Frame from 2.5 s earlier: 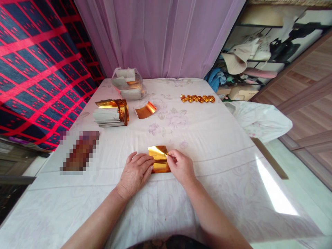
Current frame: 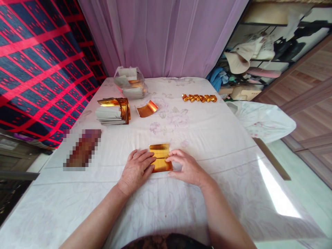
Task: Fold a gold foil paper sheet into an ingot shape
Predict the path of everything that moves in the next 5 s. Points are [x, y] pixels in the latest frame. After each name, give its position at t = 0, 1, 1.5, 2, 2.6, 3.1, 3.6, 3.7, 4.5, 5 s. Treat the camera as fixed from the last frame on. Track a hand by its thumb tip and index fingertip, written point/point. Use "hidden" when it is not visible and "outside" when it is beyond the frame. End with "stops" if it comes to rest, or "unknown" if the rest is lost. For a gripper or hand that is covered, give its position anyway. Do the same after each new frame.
left hand: [152, 165]/[156, 159] [148, 163]/[156, 161] [151, 168]/[159, 160] [164, 179]/[164, 166] [165, 179]/[164, 166] [164, 179]/[164, 166] [164, 178]/[164, 166] [164, 178]/[164, 166] [163, 178]/[163, 165] [163, 177]/[164, 163]
right hand: [169, 173]/[165, 163] [169, 157]/[168, 161] [167, 156]/[168, 159] [168, 155]/[168, 158] [167, 153]/[168, 154] [169, 156]/[165, 156] [169, 160]/[165, 157] stops

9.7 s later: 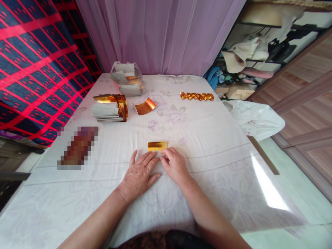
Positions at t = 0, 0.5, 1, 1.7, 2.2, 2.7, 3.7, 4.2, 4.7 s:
left hand: [159, 172]/[160, 159] [155, 170]/[156, 161] [149, 165]/[153, 162] [149, 166]/[153, 162] [149, 166]/[152, 162] [150, 166]/[153, 161] [157, 174]/[157, 161] [152, 172]/[151, 163] [150, 171]/[150, 164]
right hand: [163, 157]/[160, 154] [162, 157]/[160, 155] [163, 157]/[160, 156] [158, 158]/[159, 155] [164, 158]/[161, 158] [167, 159]/[162, 159] [168, 158]/[162, 159] [168, 158]/[162, 159] [157, 157]/[161, 154]

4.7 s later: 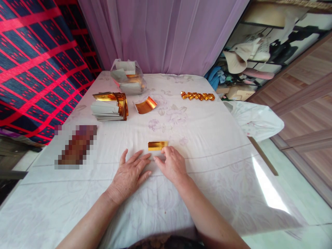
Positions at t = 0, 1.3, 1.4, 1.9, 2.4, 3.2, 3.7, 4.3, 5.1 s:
left hand: [150, 171]/[150, 164] [157, 173]/[159, 159] [154, 173]/[156, 160] [150, 160]/[149, 155] [156, 157]/[153, 145] [153, 156]/[153, 148] [153, 156]/[153, 148] [151, 156]/[154, 144] [149, 152]/[148, 152]
right hand: [157, 157]/[161, 154] [167, 155]/[166, 154] [167, 156]/[166, 155] [169, 156]/[167, 157] [169, 155]/[169, 148] [169, 157]/[166, 150] [169, 157]/[166, 150] [171, 155]/[169, 154] [171, 158]/[170, 158]

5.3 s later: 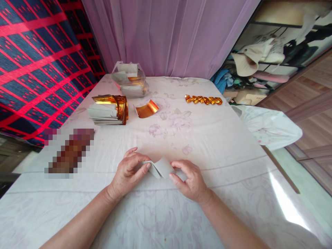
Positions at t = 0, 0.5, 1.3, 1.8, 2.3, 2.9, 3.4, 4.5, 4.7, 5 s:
gold foil paper sheet: [161, 167] [159, 169] [166, 162] [161, 166] [160, 167] [163, 166] stops
left hand: [149, 164]/[149, 164] [154, 171]/[156, 162] [161, 175]/[162, 170] [151, 162]/[149, 162] [149, 163]/[150, 144] [158, 174]/[161, 171] [160, 184]/[161, 170] [160, 185]/[162, 170] [161, 185]/[162, 170] [159, 180]/[159, 175]
right hand: [172, 173]/[170, 168] [170, 179]/[168, 164] [181, 161]/[180, 162] [172, 168]/[173, 170] [173, 167]/[172, 170] [173, 165]/[173, 167] [180, 171]/[169, 168] [177, 176]/[165, 172] [175, 177]/[165, 173] [174, 175]/[166, 173]

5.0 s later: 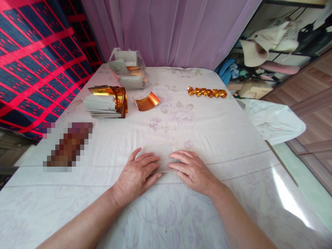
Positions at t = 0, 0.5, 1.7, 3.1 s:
left hand: [160, 174]/[160, 169] [156, 167]/[156, 168] [155, 164]/[160, 160] [156, 164]/[161, 161]
right hand: [175, 169]/[167, 167] [173, 163]/[170, 166] [171, 158]/[168, 158] [171, 158]/[170, 159]

